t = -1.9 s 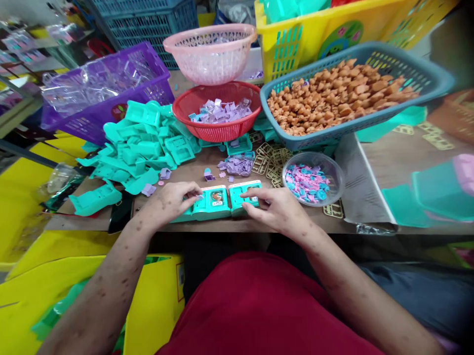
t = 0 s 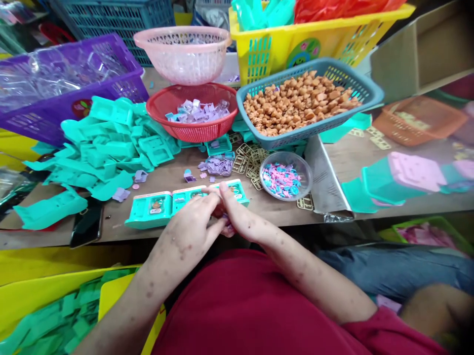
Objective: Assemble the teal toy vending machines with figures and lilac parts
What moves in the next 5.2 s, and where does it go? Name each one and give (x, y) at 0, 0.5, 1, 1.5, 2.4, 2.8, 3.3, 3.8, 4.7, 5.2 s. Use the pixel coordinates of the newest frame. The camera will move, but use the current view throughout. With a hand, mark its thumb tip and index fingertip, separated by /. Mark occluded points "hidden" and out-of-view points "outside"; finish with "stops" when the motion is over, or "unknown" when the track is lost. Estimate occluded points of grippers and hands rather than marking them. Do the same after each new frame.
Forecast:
teal toy vending machine: (150, 210) (150, 210) (150, 210) (150, 210) (150, 210) (150, 210) (140, 216) (146, 214) (147, 214) (156, 215)
left hand: (224, 218)/(225, 209) (219, 223)/(231, 218) (219, 191)/(219, 192) (220, 190)/(220, 193) (225, 226)/(234, 219) (169, 245)/(177, 242) (117, 208)/(122, 199) (134, 206)/(140, 206) (136, 209)/(135, 212) (136, 200)/(138, 194)
right hand: (213, 182)/(199, 203) (225, 202)/(227, 224) (230, 209)/(228, 189) (234, 205)/(231, 191) (231, 221)/(222, 201) (170, 241)/(176, 218) (145, 231)/(140, 195) (150, 225)/(145, 199) (149, 224)/(145, 200) (181, 211)/(178, 181)

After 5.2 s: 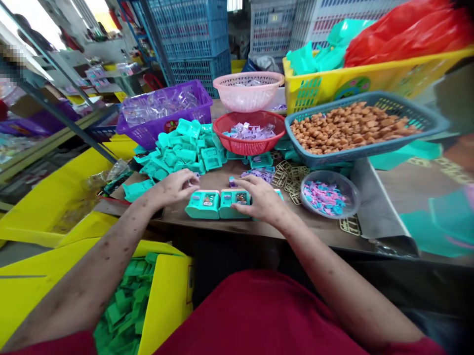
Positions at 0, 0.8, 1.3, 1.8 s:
left hand: (201, 190)/(201, 186) (231, 196)/(228, 200) (216, 191)/(217, 177) (211, 212)/(217, 187)
right hand: (231, 205)/(232, 181) (235, 211)/(235, 195) (233, 210)/(236, 194) (233, 211)/(238, 188)

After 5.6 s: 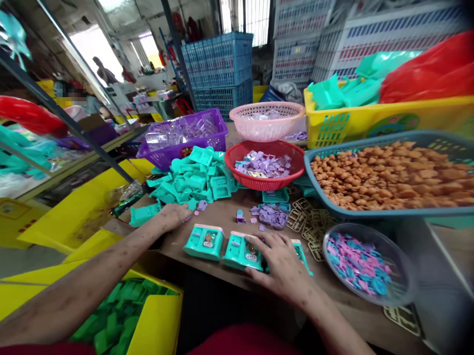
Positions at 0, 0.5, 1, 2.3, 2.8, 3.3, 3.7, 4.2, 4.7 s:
teal toy vending machine: (299, 258) (299, 258) hidden (285, 251) stops
lilac plastic door: hidden (238, 240) (274, 252) hidden hidden hidden (277, 248) stops
lilac plastic door: hidden (219, 244) (248, 253) hidden hidden hidden hidden hidden hidden
right hand: (250, 267)/(244, 237) (246, 246)/(245, 227) (261, 256)/(268, 248) (271, 269)/(287, 240) unknown

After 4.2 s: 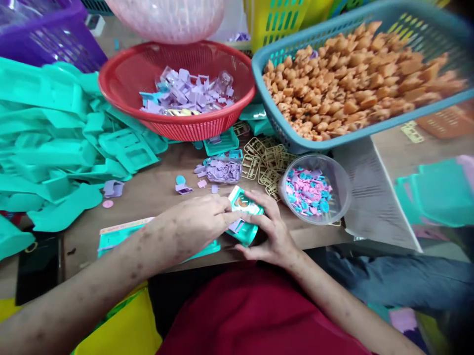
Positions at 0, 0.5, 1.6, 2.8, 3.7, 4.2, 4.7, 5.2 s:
teal toy vending machine: (201, 250) (201, 250) (201, 250) (182, 246) (209, 243) (209, 246) stops
teal toy vending machine: (244, 216) (244, 217) (240, 214) (245, 190) stops
lilac plastic door: (236, 225) (237, 226) (232, 221) (234, 187) stops
lilac plastic door: hidden hidden hidden (131, 269) (194, 269) (199, 259) (202, 259) (203, 259)
left hand: (229, 225)/(244, 219) (226, 227)/(238, 221) (243, 229)/(233, 220) (147, 281)/(152, 248) (187, 275)/(209, 257) (200, 266)/(212, 249) (206, 268)/(216, 249) (208, 267)/(214, 250)
right hand: (235, 246)/(242, 216) (235, 245)/(246, 202) (234, 245)/(242, 212) (189, 286)/(183, 264) (206, 273)/(208, 227) (205, 272)/(215, 227) stops

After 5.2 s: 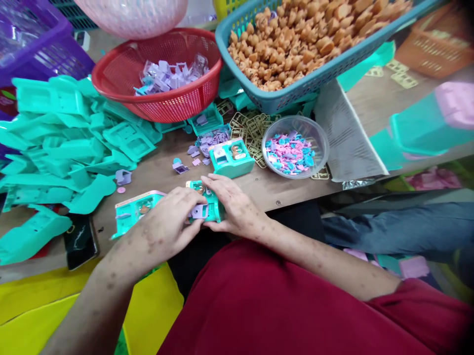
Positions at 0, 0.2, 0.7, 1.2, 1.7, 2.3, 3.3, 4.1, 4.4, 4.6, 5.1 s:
left hand: (203, 216)/(207, 204) (205, 215)/(207, 202) (203, 214)/(209, 202) (202, 218)/(208, 189) (196, 213)/(201, 201) (193, 194)/(196, 165) (180, 156)/(195, 165) (198, 229)/(198, 210) (169, 174)/(174, 166) (159, 163)/(163, 156) (119, 187)/(124, 174)
right hand: (203, 223)/(202, 178) (202, 220)/(202, 176) (203, 219)/(205, 176) (204, 218)/(206, 175) (204, 219)/(202, 177) (203, 219)/(205, 171) (202, 223)/(203, 187) (204, 224)/(195, 209) (206, 223)/(197, 203) stops

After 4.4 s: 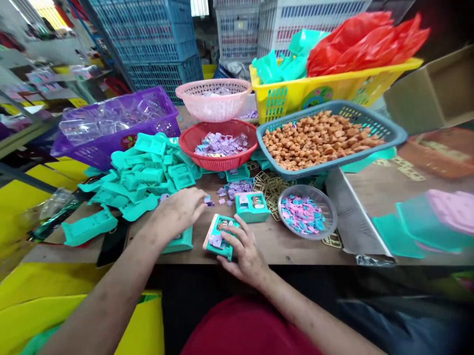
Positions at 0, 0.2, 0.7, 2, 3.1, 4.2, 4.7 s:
lilac plastic door: (164, 198) (164, 199) (165, 201) (169, 249) (171, 250) (171, 252) (174, 249)
left hand: (206, 208)/(209, 203) (198, 197)/(201, 193) (162, 208)/(168, 199) (161, 256)/(169, 243) (167, 256)/(178, 244) (170, 258)/(183, 245) (169, 261)/(181, 235)
right hand: (220, 258)/(220, 236) (222, 259)/(221, 236) (223, 258)/(220, 237) (181, 261)/(176, 236) (181, 260)/(180, 222) stops

